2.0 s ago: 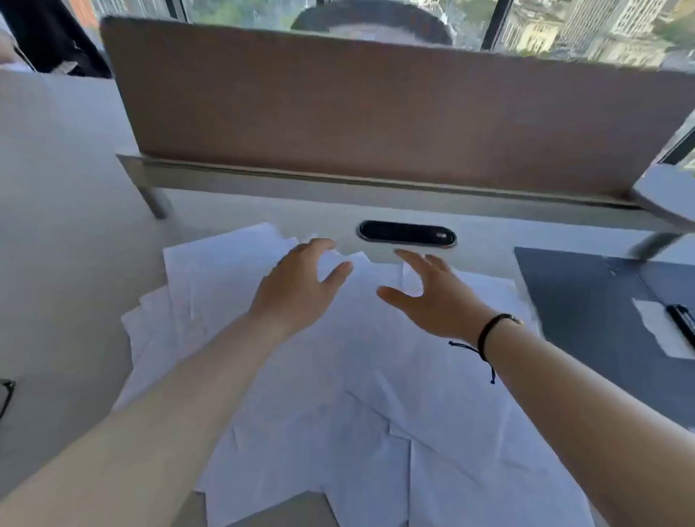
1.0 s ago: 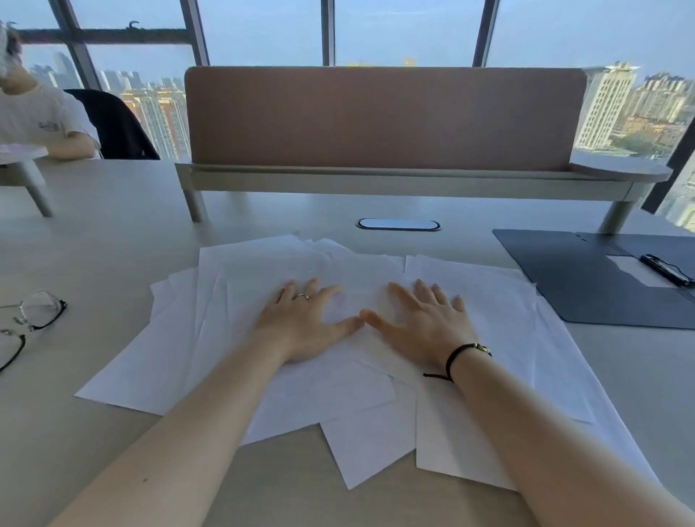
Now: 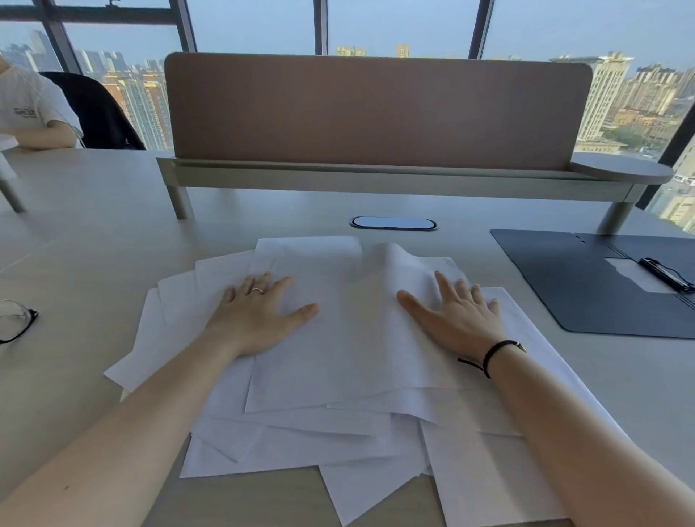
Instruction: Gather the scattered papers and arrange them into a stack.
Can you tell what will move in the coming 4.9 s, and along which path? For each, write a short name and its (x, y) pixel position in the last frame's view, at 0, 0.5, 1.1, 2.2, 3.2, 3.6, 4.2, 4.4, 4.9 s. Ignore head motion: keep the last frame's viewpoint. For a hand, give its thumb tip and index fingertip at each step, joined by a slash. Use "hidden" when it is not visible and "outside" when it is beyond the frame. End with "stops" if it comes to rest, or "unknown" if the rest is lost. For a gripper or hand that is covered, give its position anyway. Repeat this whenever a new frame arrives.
stack of white papers: (342, 337) (350, 341) (352, 339) (352, 352) (383, 310) (305, 319) (294, 340) (309, 345) (292, 296)
white paper sheet: hidden hidden hidden hidden hidden (452, 346) (459, 357) (475, 354) (467, 315)
left hand: (313, 307)/(291, 275) (290, 295)/(256, 276) (298, 313)/(257, 290) (278, 296)/(247, 307) (332, 295)/(312, 277) (258, 282)/(259, 290) (254, 278)/(251, 288) (272, 294)/(261, 285) (245, 286)/(252, 290)
right hand: (403, 294)/(437, 270) (417, 293)/(452, 272) (464, 253)/(476, 268) (456, 269)/(494, 253) (428, 299)/(416, 279) (425, 310)/(458, 288) (463, 263)/(494, 275) (463, 308)/(468, 302) (515, 285)/(508, 289)

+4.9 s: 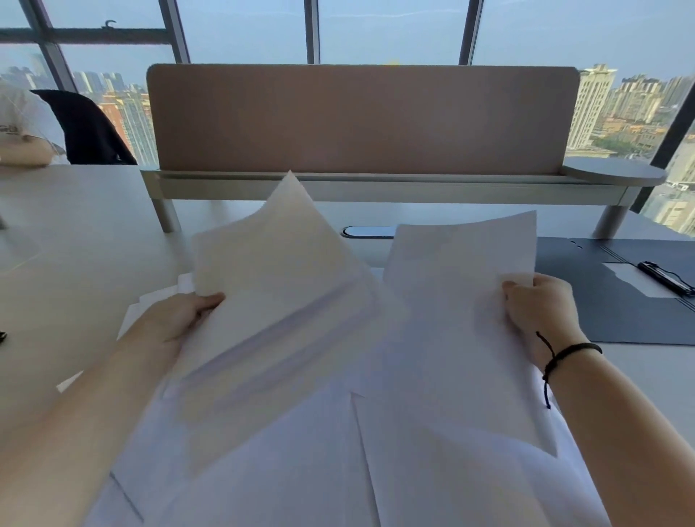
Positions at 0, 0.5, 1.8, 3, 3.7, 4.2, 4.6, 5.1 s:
stack of white papers: (277, 310) (311, 341) (268, 317) (322, 350) (328, 358) (358, 367) (358, 364) (339, 383)
white paper sheet: (462, 326) (478, 307) hidden hidden hidden hidden hidden hidden
white paper sheet: (467, 473) (467, 473) (454, 395) (486, 360) hidden hidden hidden hidden
left hand: (227, 300)/(235, 304) (259, 298)/(270, 295) (216, 282)/(225, 290) (263, 288)/(281, 280) (274, 290)/(260, 261) (244, 301)/(206, 312) (260, 284)/(232, 275) (247, 278)/(233, 280)
right hand: (510, 292)/(504, 297) (497, 274)/(490, 273) (449, 339)/(481, 279) (519, 267)/(510, 263) (405, 278)/(376, 295) (421, 316)/(410, 315) (415, 307)/(414, 317) (418, 309)/(420, 313)

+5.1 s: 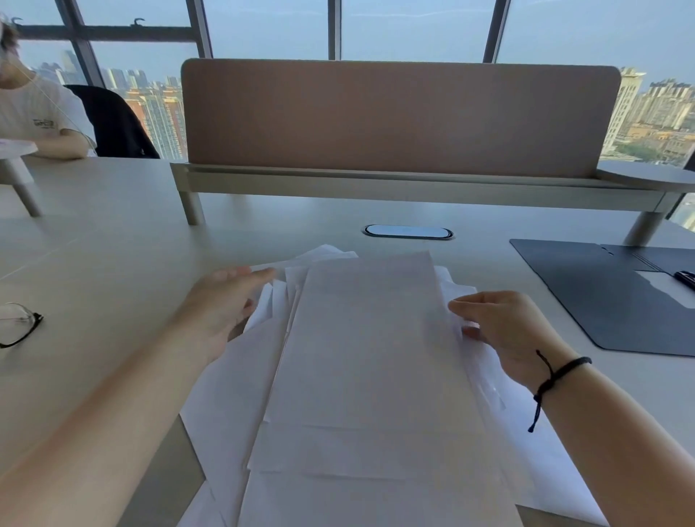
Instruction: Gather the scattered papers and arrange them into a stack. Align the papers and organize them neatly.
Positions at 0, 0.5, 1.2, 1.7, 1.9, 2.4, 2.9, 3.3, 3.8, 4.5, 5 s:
stack of white papers: (364, 380) (366, 383) (370, 360) (380, 335) (376, 334) (363, 333) (316, 261) (325, 272) (340, 254) (339, 220) (402, 260)
left hand: (276, 271)/(260, 273) (299, 324)/(295, 299) (275, 281)/(291, 278) (309, 281)/(273, 313) (301, 281)/(290, 287) (298, 297)/(301, 269) (239, 264)/(255, 257) (263, 270)/(276, 264) (266, 270)/(281, 257) (270, 232)/(295, 223) (330, 277)/(362, 293)
right hand: (446, 310)/(448, 314) (425, 316)/(456, 288) (442, 319)/(432, 310) (450, 306)/(441, 299) (442, 309)/(428, 300) (448, 286)/(434, 294) (477, 296)/(460, 279) (481, 263)/(427, 264) (450, 286)/(434, 273) (450, 305)/(411, 281) (522, 240)/(484, 225)

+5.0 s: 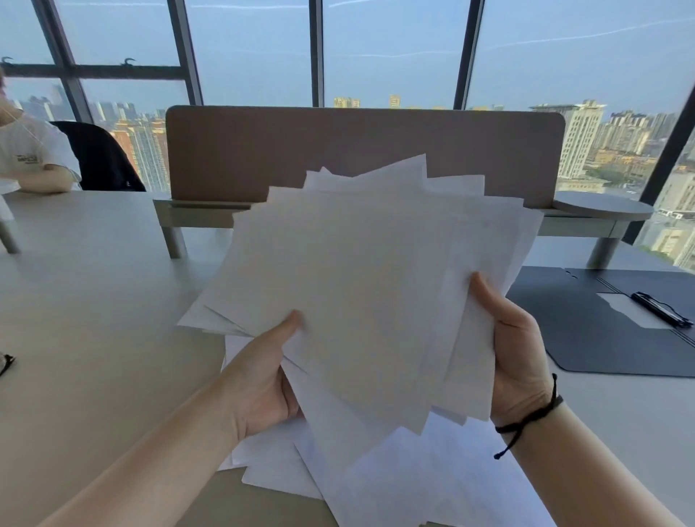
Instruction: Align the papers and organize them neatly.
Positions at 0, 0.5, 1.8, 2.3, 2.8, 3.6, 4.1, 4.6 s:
stack of white papers: (369, 293) (345, 307) (324, 386) (349, 396) (340, 399) (339, 393) (350, 354) (357, 258)
left hand: (304, 311)/(336, 325) (289, 311)/(284, 304) (262, 333)/(274, 320) (267, 327)/(290, 320) (273, 347)/(292, 328) (252, 297)/(284, 306) (296, 319)/(306, 302) (313, 219)/(305, 195)
right hand: (473, 275)/(439, 261) (430, 294)/(384, 284) (436, 355)/(429, 364) (419, 351)/(408, 346) (431, 353)/(411, 353) (406, 357)/(390, 361) (401, 323)/(393, 322) (424, 241)/(424, 221)

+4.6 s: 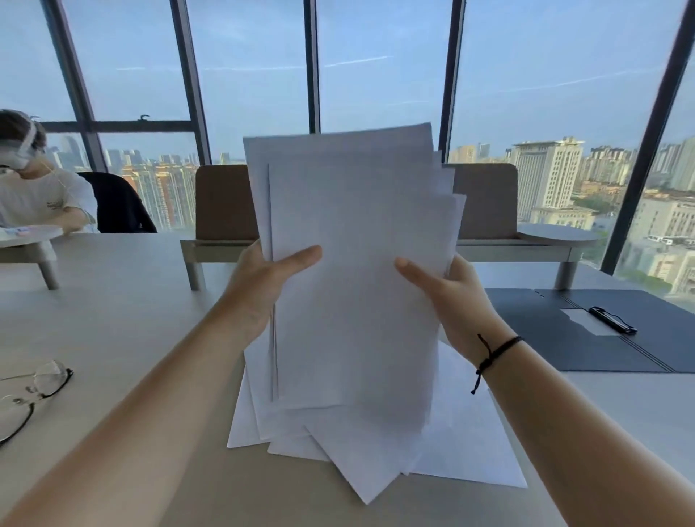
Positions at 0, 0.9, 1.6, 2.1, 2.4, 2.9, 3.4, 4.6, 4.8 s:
stack of white papers: (353, 277) (339, 301) (271, 283) (309, 300) (352, 334) (340, 328) (330, 319) (355, 349) (357, 362)
white paper sheet: (369, 446) (369, 446) (383, 422) (392, 424) (398, 436) (395, 431) (380, 416) (398, 453) (396, 469)
left hand: (322, 251)/(316, 235) (313, 290)/(312, 282) (280, 310)/(276, 322) (301, 327)/(297, 342) (324, 337)/(331, 338) (313, 337)/(324, 335) (303, 329)/(312, 329) (322, 338)/(323, 329) (326, 351)/(320, 322)
right hand: (398, 264)/(398, 250) (376, 281)/(374, 275) (407, 353)/(434, 343) (389, 362)/(429, 334) (430, 351)/(460, 336) (451, 306)/(466, 312) (426, 370)/(411, 353) (424, 319)/(409, 318) (428, 309)/(411, 321)

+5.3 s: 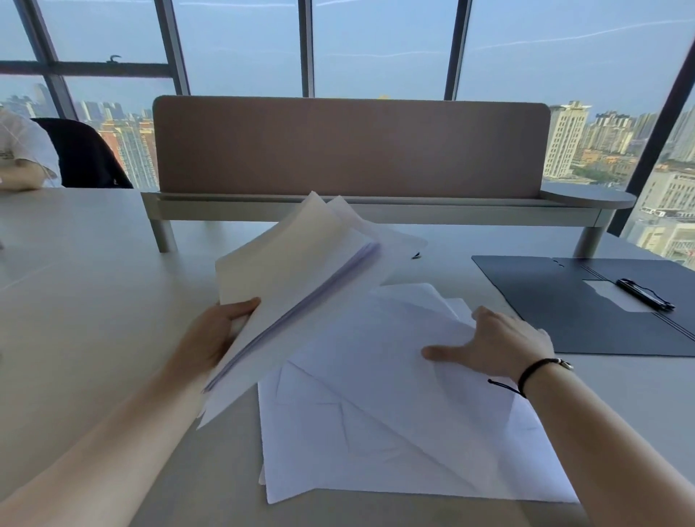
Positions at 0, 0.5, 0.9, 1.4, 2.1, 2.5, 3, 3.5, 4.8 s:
stack of white papers: (293, 283) (297, 279) (305, 286) (300, 282) (306, 287) (312, 283) (348, 355) (351, 350) (281, 266)
white paper sheets: (418, 380) (390, 387) (338, 422) (340, 418) (330, 425) (313, 428) (364, 502) (362, 495) hidden
left hand: (262, 302)/(270, 303) (254, 310)/(257, 313) (258, 302)/(265, 313) (256, 307)/(257, 320) (259, 308)/(265, 317) (261, 306)/(269, 312) (303, 324)/(301, 294) (292, 302)/(287, 291) (243, 291)/(254, 301)
right hand: (420, 351)/(470, 330) (402, 354)/(439, 312) (388, 331)/(419, 309) (380, 341)/(426, 295) (423, 297)/(432, 309) (374, 382)/(364, 346) (432, 311)/(416, 297) (407, 293)/(396, 302) (387, 350)/(419, 338)

